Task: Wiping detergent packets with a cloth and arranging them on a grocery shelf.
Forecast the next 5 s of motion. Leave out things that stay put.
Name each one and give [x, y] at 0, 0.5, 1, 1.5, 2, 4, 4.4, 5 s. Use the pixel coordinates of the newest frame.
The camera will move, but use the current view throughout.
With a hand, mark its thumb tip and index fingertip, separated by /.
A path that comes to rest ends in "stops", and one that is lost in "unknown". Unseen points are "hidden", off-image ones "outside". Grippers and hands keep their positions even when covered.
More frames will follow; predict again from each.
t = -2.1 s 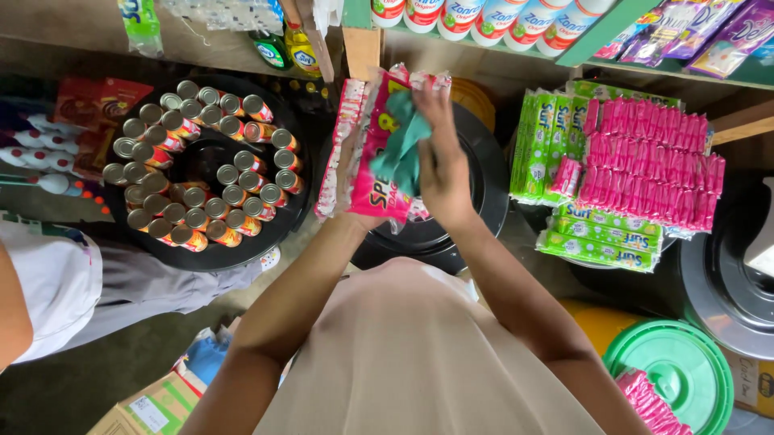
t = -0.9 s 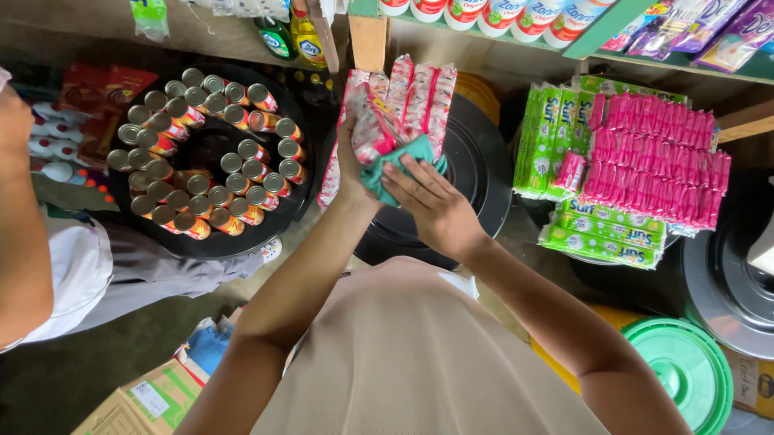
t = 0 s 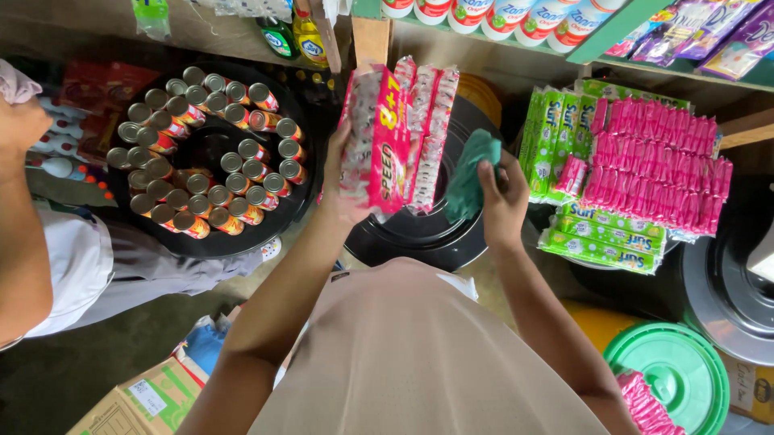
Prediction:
teal cloth: [472, 175] [431, 162] [421, 177] [461, 187] stops
pink Speed detergent pack: [375, 143] [378, 208] [383, 220] [365, 147] [411, 67] hidden hidden hidden
left hand: [345, 120]/[396, 108] [374, 188]/[428, 163] [386, 194]/[424, 176] [329, 117]/[393, 108] [360, 35]/[431, 23] unknown
right hand: [479, 169]/[485, 157] [430, 167]/[435, 155] [410, 198]/[412, 181] [458, 198]/[474, 178] [407, 165]/[424, 97] unknown

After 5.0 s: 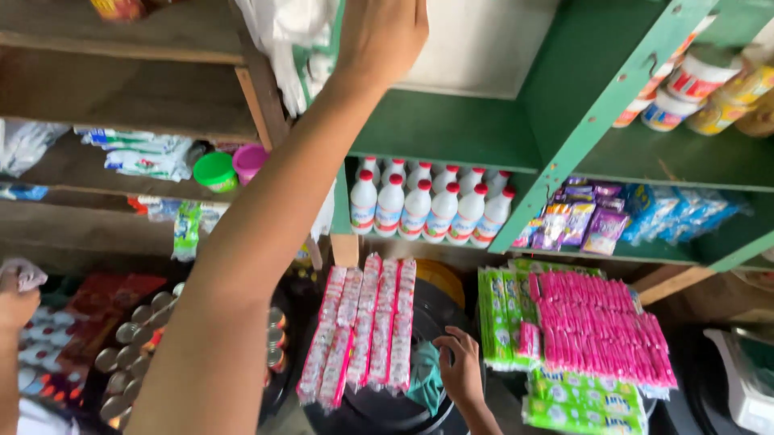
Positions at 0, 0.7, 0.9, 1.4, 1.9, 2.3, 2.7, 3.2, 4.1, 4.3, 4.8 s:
teal cloth: [424, 377] [424, 377] [424, 377] [411, 321] [402, 342] [400, 349] [403, 347] [407, 336] [448, 258] [428, 281] [418, 291]
pink Speed detergent pack: [400, 356] [400, 356] [400, 356] [400, 356] [400, 356] [400, 356] [400, 356] [408, 351] [423, 346] [425, 309] [409, 291]
right hand: [444, 351]/[439, 344] [428, 396]/[433, 371] [431, 380]/[440, 364] [429, 373]/[427, 364] [404, 368]/[411, 374] [406, 368]/[409, 375] [411, 365]/[407, 369] [412, 377]/[407, 381] [428, 312]/[432, 292] [402, 353]/[402, 311] [394, 342]/[391, 301]

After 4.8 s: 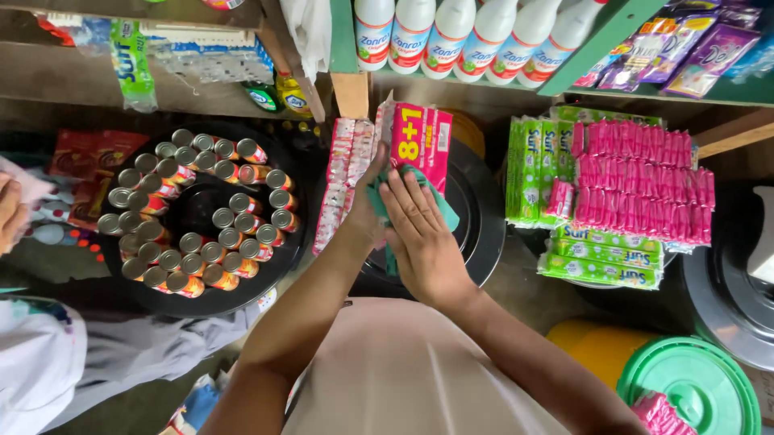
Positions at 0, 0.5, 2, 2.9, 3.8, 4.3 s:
teal cloth: [409, 203] [424, 205] [427, 186] [446, 153] [411, 215] [421, 207]
pink Speed detergent pack: [414, 160] [421, 157] [407, 169] [413, 184] [410, 159] [397, 156]
left hand: [380, 163]/[409, 151] [390, 150]/[422, 142] [386, 141]/[426, 134] [416, 172]/[441, 155] [371, 150]/[419, 134] [390, 137]/[433, 118]
right hand: [395, 223]/[388, 176] [416, 212]/[414, 166] [433, 190]/[451, 142] [450, 168]/[470, 122] [406, 231]/[401, 187] [430, 203]/[445, 160]

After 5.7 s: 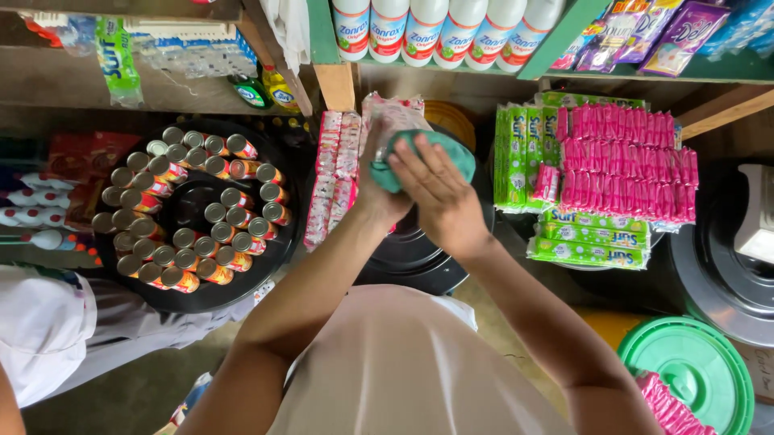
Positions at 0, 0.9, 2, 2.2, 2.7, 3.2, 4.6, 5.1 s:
teal cloth: [423, 160] [454, 163] [431, 233] stops
pink Speed detergent pack: [393, 139] [397, 164] [368, 171] [393, 166] [473, 166] hidden hidden hidden
left hand: [369, 117]/[406, 115] [419, 203]/[400, 121] [403, 177]/[359, 117] [398, 165]/[358, 104] [460, 249]/[420, 125] [618, 4]/outside unknown
right hand: [428, 192]/[396, 159] [488, 154]/[472, 135] [409, 216]/[422, 170] [391, 227]/[422, 164] [467, 226]/[506, 141] unknown

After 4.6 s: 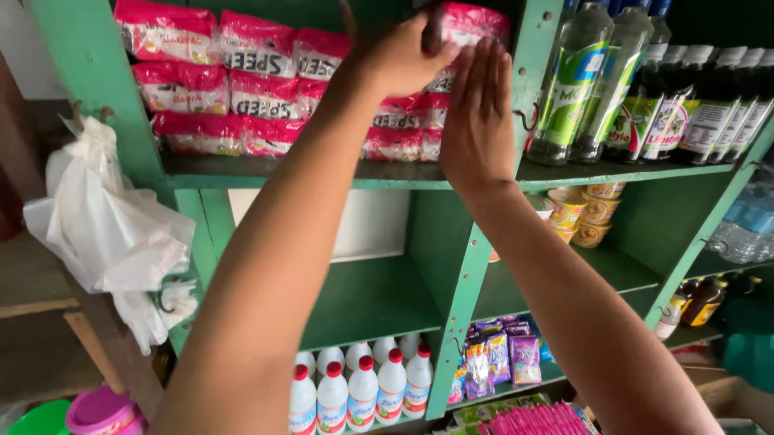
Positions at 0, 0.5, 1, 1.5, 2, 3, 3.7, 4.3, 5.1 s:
pink Speed detergent pack: [469, 29] [456, 52] [456, 107] hidden hidden hidden hidden hidden hidden
left hand: [452, 50]/[429, 19] [423, 70]/[417, 69] [400, 226]/[420, 191] outside outside outside outside outside outside
right hand: [463, 111]/[474, 46] [447, 111]/[460, 67] [440, 288]/[438, 227] outside outside outside outside outside outside

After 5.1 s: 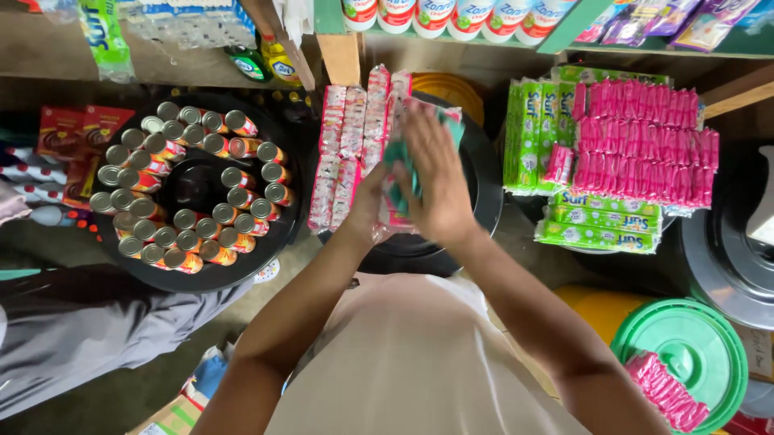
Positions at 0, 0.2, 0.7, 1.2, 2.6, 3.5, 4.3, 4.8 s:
teal cloth: [409, 163] [419, 113] [434, 99] [437, 94] [430, 319] [469, 338] [451, 390] [361, 282]
pink Speed detergent pack: [411, 175] [416, 187] [423, 179] [416, 123] [403, 296] [445, 362] [489, 320] [330, 245]
left hand: [385, 156]/[414, 144] [390, 154]/[423, 149] [393, 148]/[423, 147] [375, 119]/[421, 117] [372, 271]/[417, 265] [422, 335]/[457, 317] [428, 314]/[498, 299] [282, 220]/[358, 212]
right hand: [396, 167]/[404, 116] [418, 110]/[436, 69] [426, 102]/[441, 52] [431, 106]/[447, 54] [434, 328]/[450, 275] [474, 357]/[498, 322] [449, 409]/[472, 379] [366, 287]/[393, 233]

